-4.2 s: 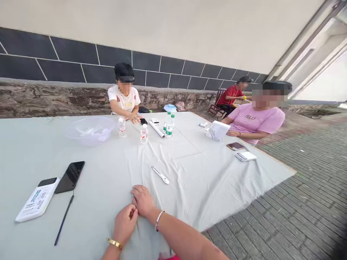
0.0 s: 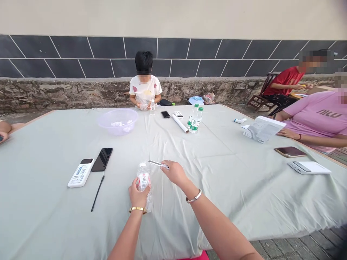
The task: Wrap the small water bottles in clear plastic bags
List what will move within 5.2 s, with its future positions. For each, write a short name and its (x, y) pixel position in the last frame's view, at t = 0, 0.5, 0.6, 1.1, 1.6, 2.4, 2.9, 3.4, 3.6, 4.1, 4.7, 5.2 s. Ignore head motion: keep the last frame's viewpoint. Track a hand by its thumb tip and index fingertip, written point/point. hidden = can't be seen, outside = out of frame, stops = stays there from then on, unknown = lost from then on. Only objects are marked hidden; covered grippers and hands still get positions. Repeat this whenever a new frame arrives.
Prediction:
small water bottle with red label: (144, 183) (143, 185) (144, 185) (145, 186) (144, 183) (139, 183) (123, 185) (123, 189) (120, 191) (126, 190) (135, 189) (167, 150)
white utility knife: (160, 165) (183, 169) (182, 170) (185, 173) stops
clear plastic wrap: (144, 186) (144, 186) (145, 186) (146, 188) (150, 188) (146, 188) (142, 195) (142, 201) (141, 201) (147, 197) (139, 201) (137, 196)
left hand: (148, 184)/(137, 178) (139, 182)/(135, 179) (140, 183)/(136, 179) (143, 187)/(139, 182) (137, 183)/(136, 180) (141, 182)/(135, 173) (127, 180)/(120, 173) (121, 183)/(117, 179) (120, 184)/(115, 178) (114, 187)/(112, 183) (123, 187)/(122, 192) (124, 190)/(125, 190)
right hand: (163, 167)/(160, 167) (187, 173)/(184, 169) (186, 176)/(184, 169) (151, 176)/(152, 182) (164, 172)/(162, 177) (161, 186)/(160, 178) (169, 186)/(166, 177) (147, 196)/(147, 182) (152, 188)/(151, 177) (120, 189)/(130, 177) (132, 195)/(136, 172) (162, 156)/(170, 147)

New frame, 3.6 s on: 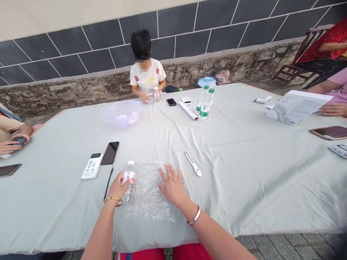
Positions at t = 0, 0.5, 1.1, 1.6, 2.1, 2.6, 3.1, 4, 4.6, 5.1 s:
small water bottle with red label: (128, 183) (134, 182) (140, 183) (173, 141) (174, 141) (174, 141) (174, 141) (174, 141) (172, 128) (169, 113)
clear plastic wrap: (149, 193) (155, 189) (147, 192) (146, 187) (148, 191) (151, 194) (150, 192) (150, 173) (147, 172) (144, 176)
left hand: (128, 177)/(123, 171) (122, 180)/(121, 176) (130, 180)/(130, 184) (132, 183)/(133, 182) unknown
right hand: (159, 180)/(158, 169) (127, 182)/(137, 170) (137, 189)/(141, 166) (168, 147)/(176, 138) (160, 154)/(163, 139) (151, 201)/(149, 166) (159, 193)/(157, 191) (162, 170)/(161, 164) (168, 135)/(173, 132) (168, 124)/(174, 120)

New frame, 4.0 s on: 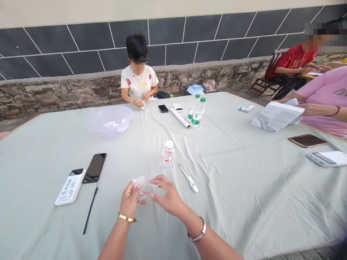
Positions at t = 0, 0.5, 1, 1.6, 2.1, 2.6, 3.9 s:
small water bottle with red label: (168, 153) (165, 137) (161, 120) stops
clear plastic wrap: (141, 190) (137, 188) (133, 191) (118, 127) (106, 124) stops
left hand: (142, 185)/(141, 183) (134, 186)/(137, 185) (135, 187)/(132, 183) (113, 124)/(117, 124) (138, 160)/(139, 160) (141, 202)/(141, 199) (142, 210)/(141, 207)
right hand: (154, 189)/(154, 181) (160, 144)/(166, 141) (160, 132)/(166, 128) (155, 154)/(152, 148) (154, 155)/(151, 148) (153, 182)/(150, 170) (150, 193)/(147, 180)

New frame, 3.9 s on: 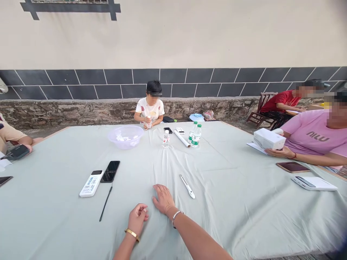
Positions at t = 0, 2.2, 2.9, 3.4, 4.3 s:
small water bottle with red label: (147, 124) (147, 143) (141, 186) (145, 185) hidden
white utility knife: (188, 186) (188, 186) (188, 186) (179, 181) (175, 181)
clear plastic wrap: (146, 124) (148, 143) (142, 186) (146, 186) hidden
left hand: (148, 207)/(147, 207) (151, 192)/(153, 195) (141, 188)/(153, 193) (143, 187)/(147, 191) unknown
right hand: (154, 197)/(152, 186) (148, 156)/(152, 152) (160, 196)/(157, 208) (180, 184)/(178, 181) (175, 185)/(173, 184)

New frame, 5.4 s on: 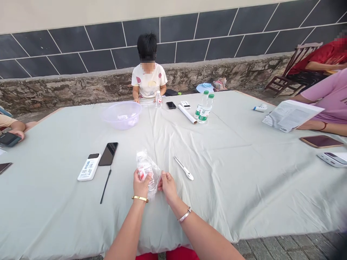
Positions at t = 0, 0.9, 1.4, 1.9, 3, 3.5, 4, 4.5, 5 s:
small water bottle with red label: (146, 175) (150, 185) (153, 182) (139, 178) (126, 179) (146, 180) (163, 176) (173, 147) (171, 149)
clear plastic wrap: (150, 174) (152, 189) (154, 193) (153, 180) (142, 184) (152, 182) (135, 176) (139, 176) (132, 192)
left hand: (150, 171)/(142, 168) (151, 177)/(151, 174) (156, 178)/(150, 175) (144, 179)/(140, 171) (127, 179)/(126, 175) (138, 178)/(143, 175) (129, 177)/(129, 179) (136, 177)/(137, 174) (135, 176)/(135, 180)
right hand: (161, 170)/(161, 179) (159, 170)/(159, 169) (159, 166)/(159, 172) (166, 162)/(165, 168) (149, 174)/(149, 169) (148, 177)/(143, 176) (169, 176)/(161, 171) (168, 154)/(174, 148) (144, 191)/(140, 167)

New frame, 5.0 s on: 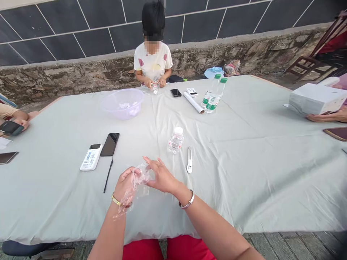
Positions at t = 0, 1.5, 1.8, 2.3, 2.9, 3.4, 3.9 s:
small water bottle with red label: (176, 141) (176, 141) (178, 141) (176, 108) stops
clear plastic wrap: (134, 184) (149, 171) (143, 163) (147, 165) (125, 102) (121, 107) (121, 107)
left hand: (137, 169)/(137, 173) (155, 168)/(153, 166) (144, 159)/(140, 157) (147, 159)/(146, 159) (132, 104)/(124, 100) (160, 169)/(162, 171) (158, 179)/(160, 182)
right hand: (147, 184)/(143, 159) (156, 176)/(154, 168) (175, 151)/(183, 140) (172, 114)/(178, 111) (167, 131)/(170, 124) (164, 163)/(158, 162) (165, 173)/(158, 174)

